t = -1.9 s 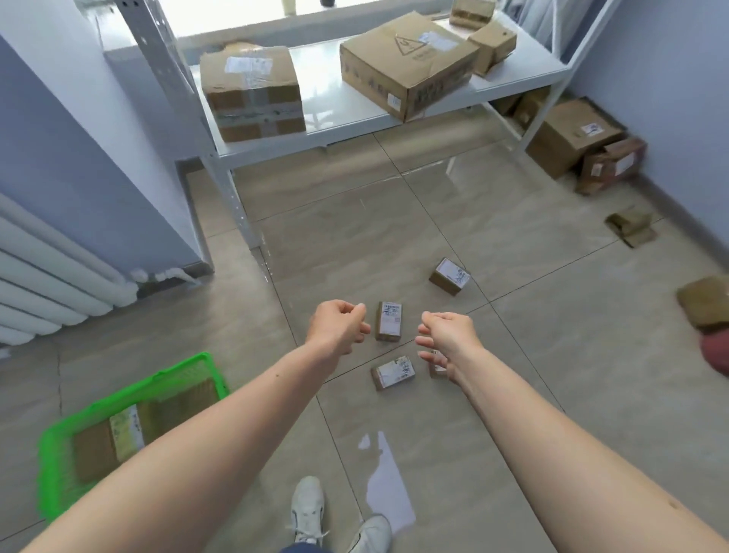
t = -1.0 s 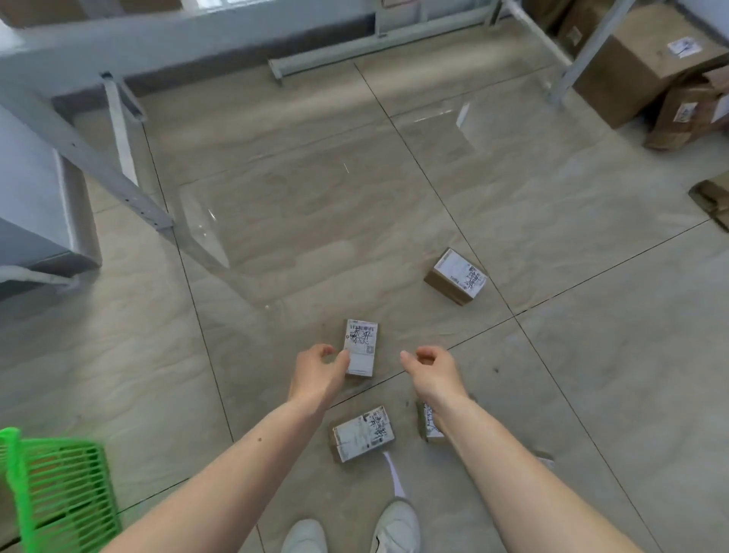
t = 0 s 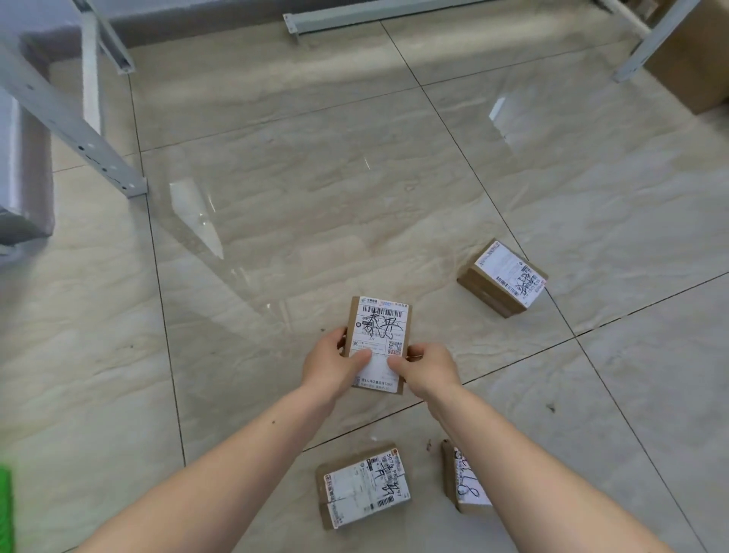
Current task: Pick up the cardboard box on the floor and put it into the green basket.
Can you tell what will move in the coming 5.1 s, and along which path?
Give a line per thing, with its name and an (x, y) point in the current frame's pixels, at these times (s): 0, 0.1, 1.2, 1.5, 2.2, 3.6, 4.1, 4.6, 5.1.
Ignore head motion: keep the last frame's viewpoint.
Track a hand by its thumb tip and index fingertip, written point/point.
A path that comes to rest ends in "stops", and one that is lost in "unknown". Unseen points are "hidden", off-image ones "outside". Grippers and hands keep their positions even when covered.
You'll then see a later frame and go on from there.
small cardboard box with white barcode label: (379, 343) (381, 340) hidden hidden hidden outside outside stops

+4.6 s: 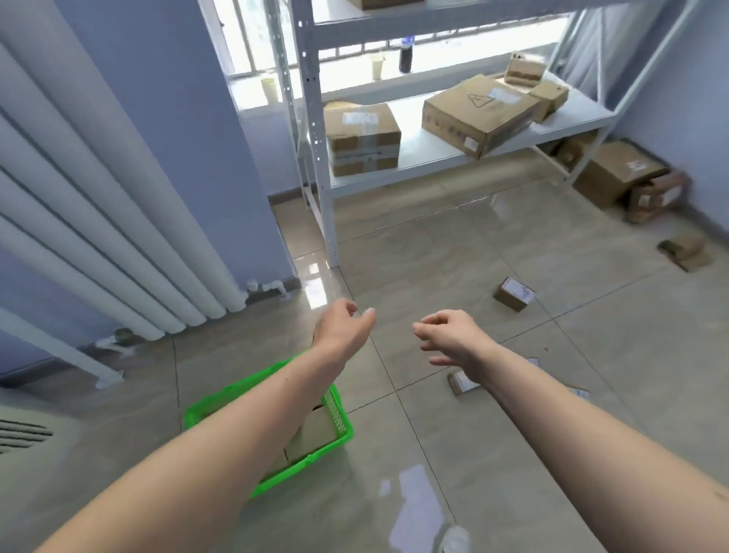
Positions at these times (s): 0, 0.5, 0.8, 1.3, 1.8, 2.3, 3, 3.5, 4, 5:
thick small cardboard box with white and red label: (515, 294) (515, 294) (515, 294) (515, 294) (515, 294) (514, 293) (531, 274) (560, 227) (521, 256) (300, 377)
left hand: (373, 308)/(358, 306) (589, 268)/(572, 277) (619, 234)/(604, 244) (584, 218)/(569, 224) (528, 277)/(514, 273) (514, 291)/(505, 285) (528, 273)/(520, 272) (545, 212)/(537, 227) (519, 243)/(513, 246) (287, 385)/(278, 376)
right hand: (415, 324)/(417, 325) (640, 301)/(638, 306) (670, 265)/(669, 269) (631, 234)/(631, 240) (552, 285)/(554, 287) (526, 301)/(527, 300) (540, 268)/(551, 266) (578, 210)/(582, 200) (540, 238)/(535, 223) (300, 378)/(311, 376)

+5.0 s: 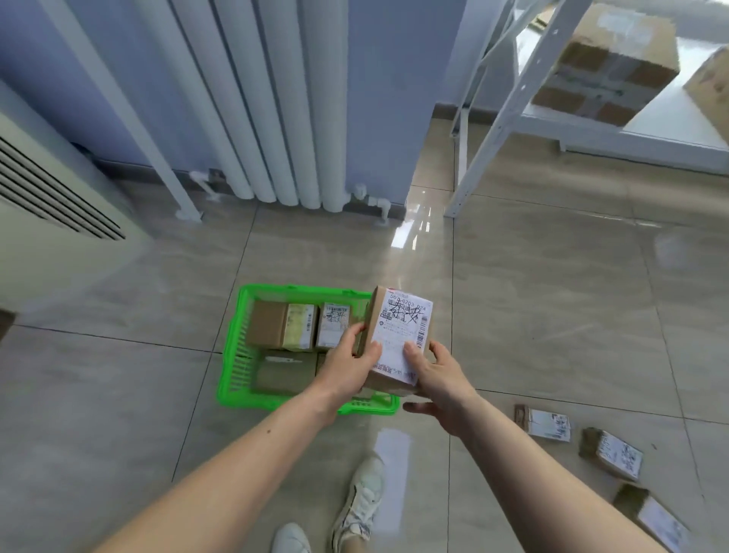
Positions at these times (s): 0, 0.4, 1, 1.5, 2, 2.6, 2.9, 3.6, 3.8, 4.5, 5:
thick small cardboard box with white and red label: (398, 337) (374, 326) (372, 319) (366, 323) stops
small cardboard box with handwritten number on label: (612, 453) (612, 453) (612, 453) (612, 453) (612, 453) (612, 453) (612, 453) (612, 453) (612, 453) (618, 449) outside
left hand: (385, 344)/(374, 322) (370, 354)/(357, 329) (368, 342)/(357, 315) (358, 343)/(349, 324) (358, 343)/(343, 318) (556, 387)/(528, 336) outside/(722, 415) outside/(716, 431) (668, 460)/(658, 432) (623, 445)/(616, 430) outside
right hand: (403, 343)/(410, 343) (389, 357)/(383, 345) (379, 335)/(382, 332) (374, 340)/(382, 337) (388, 353)/(401, 346) (602, 445)/(620, 431) outside outside (686, 499)/(684, 506) (631, 463)/(634, 462) outside

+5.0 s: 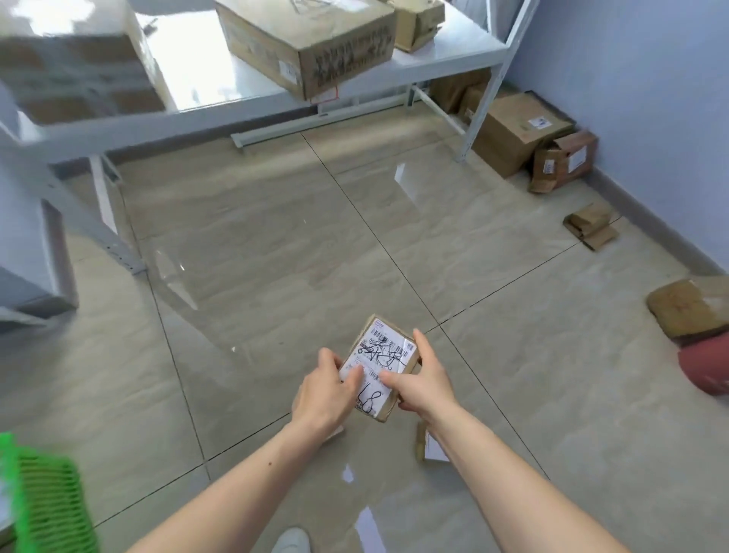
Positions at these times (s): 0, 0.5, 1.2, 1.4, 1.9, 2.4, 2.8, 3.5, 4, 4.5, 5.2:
small cardboard box with handwritten number on label: (379, 366) (120, 405) hidden outside outside outside outside outside outside stops
left hand: (358, 363)/(341, 368) outside/(7, 446) unknown
right hand: (379, 377)/(413, 330) (45, 464)/(153, 350) unknown

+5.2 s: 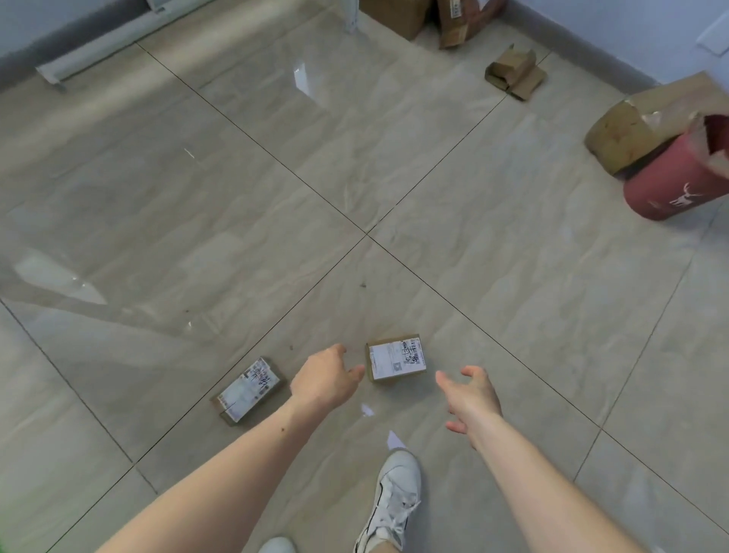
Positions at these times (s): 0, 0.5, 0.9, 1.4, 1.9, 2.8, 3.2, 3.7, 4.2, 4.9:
small cardboard box with QR code label: (396, 357) (397, 357) (397, 350) (367, 268) (90, 271) hidden hidden outside outside outside
left hand: (362, 360)/(344, 343) (380, 352)/(369, 330) (379, 347)/(373, 338) (350, 280)/(336, 268) (26, 311)/outside unknown
right hand: (441, 370)/(462, 366) (413, 359)/(423, 358) (412, 353)/(411, 352) (388, 258)/(392, 249) (83, 281)/(147, 225) unknown

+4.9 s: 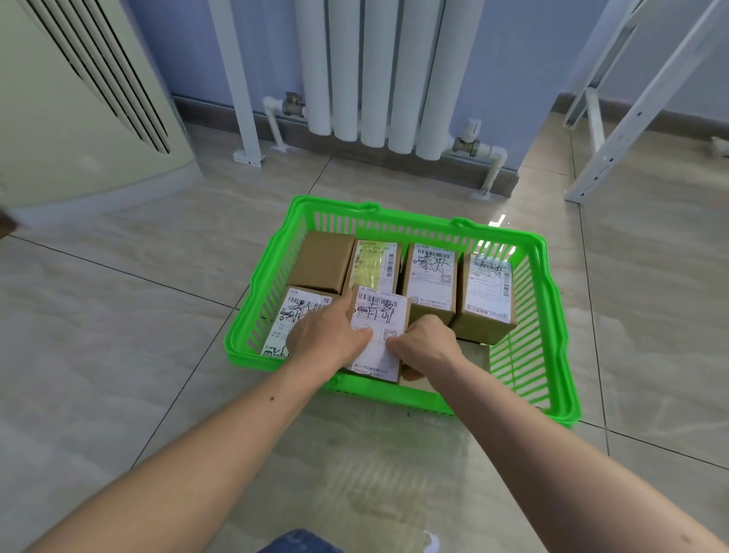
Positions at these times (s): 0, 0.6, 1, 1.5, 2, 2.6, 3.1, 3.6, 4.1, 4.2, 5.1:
slim cardboard box with orange-marked white label: outside outside outside outside outside outside outside outside outside outside (655, 268)
left hand: (371, 321)/(349, 278) (363, 335)/(339, 297) (363, 301)/(335, 280) outside/(595, 197) unknown
right hand: (395, 340)/(391, 348) (373, 342)/(380, 345) (404, 323)/(405, 342) outside unknown

